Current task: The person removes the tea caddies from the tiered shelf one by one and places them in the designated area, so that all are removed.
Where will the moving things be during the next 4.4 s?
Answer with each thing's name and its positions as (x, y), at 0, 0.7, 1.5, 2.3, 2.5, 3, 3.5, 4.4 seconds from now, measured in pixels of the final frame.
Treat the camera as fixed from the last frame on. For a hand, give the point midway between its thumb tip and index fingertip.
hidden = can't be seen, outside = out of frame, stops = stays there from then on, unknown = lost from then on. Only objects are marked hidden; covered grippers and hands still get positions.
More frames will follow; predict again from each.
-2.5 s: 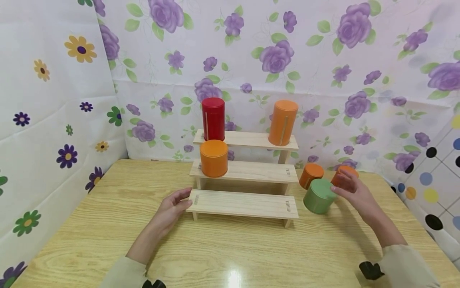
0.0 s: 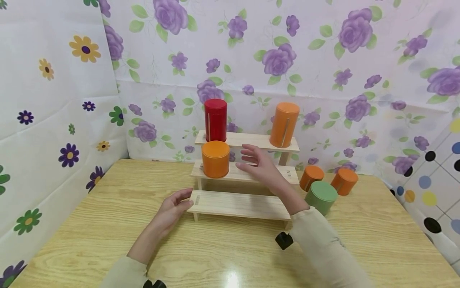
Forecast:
short wide orange tea caddy: (216, 159) (216, 159) (216, 160) (218, 160) (220, 161) (232, 162) (243, 167) (275, 162)
right hand: (236, 154) (223, 152) (213, 151) (216, 153) (219, 153) (230, 154) (240, 160) (273, 155)

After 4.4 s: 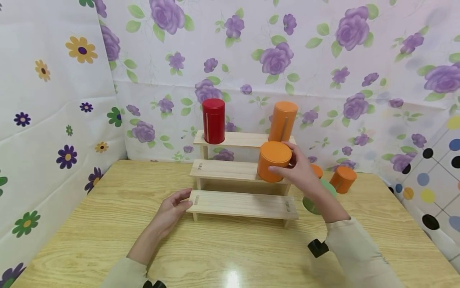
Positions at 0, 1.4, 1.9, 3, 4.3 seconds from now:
short wide orange tea caddy: (274, 162) (328, 162) (342, 166) (360, 192) (359, 200)
right hand: (272, 154) (325, 153) (341, 156) (357, 184) (352, 194)

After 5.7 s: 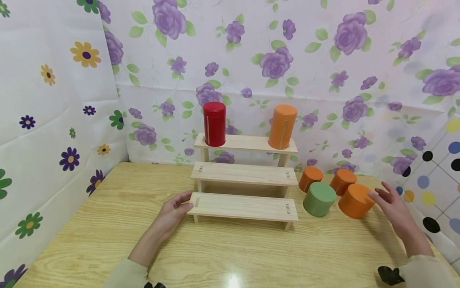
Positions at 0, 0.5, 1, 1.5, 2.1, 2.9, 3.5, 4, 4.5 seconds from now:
tall orange tea caddy: (282, 126) (282, 126) (282, 126) (282, 126) (282, 126) (282, 128) (283, 127) (286, 128) (294, 126)
right hand: (370, 184) (358, 169) (332, 153) (313, 141) (301, 120) (284, 113) (280, 114) (282, 114) (290, 111)

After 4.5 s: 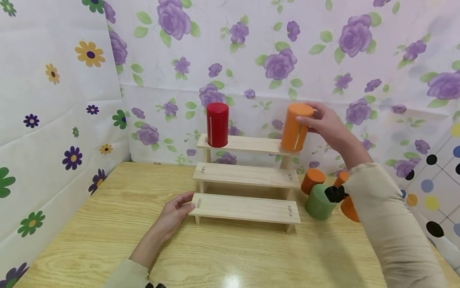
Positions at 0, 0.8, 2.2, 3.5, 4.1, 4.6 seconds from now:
tall orange tea caddy: (297, 128) (309, 142) (321, 184) (338, 217) (341, 221) (341, 221)
right hand: (294, 113) (305, 127) (320, 171) (336, 204) (340, 210) (339, 212)

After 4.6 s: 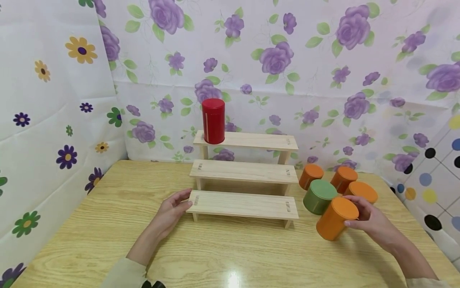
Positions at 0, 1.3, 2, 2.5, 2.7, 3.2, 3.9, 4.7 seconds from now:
tall orange tea caddy: (336, 218) (320, 223) stops
right hand: (337, 207) (343, 201) (349, 184) (331, 172) (321, 167) (294, 155) (268, 131) (244, 111)

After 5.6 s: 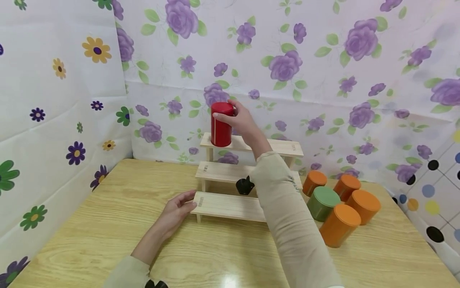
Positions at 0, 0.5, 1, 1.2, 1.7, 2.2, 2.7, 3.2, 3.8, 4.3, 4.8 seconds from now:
tall red tea caddy: (221, 125) (221, 125) (222, 124) (224, 124) (238, 124) (248, 138) (269, 152) (289, 165) (328, 162) (360, 169) (377, 181)
right hand: (221, 108) (219, 110) (220, 111) (222, 112) (234, 113) (243, 125) (264, 139) (284, 150) (328, 147) (359, 154) (377, 165)

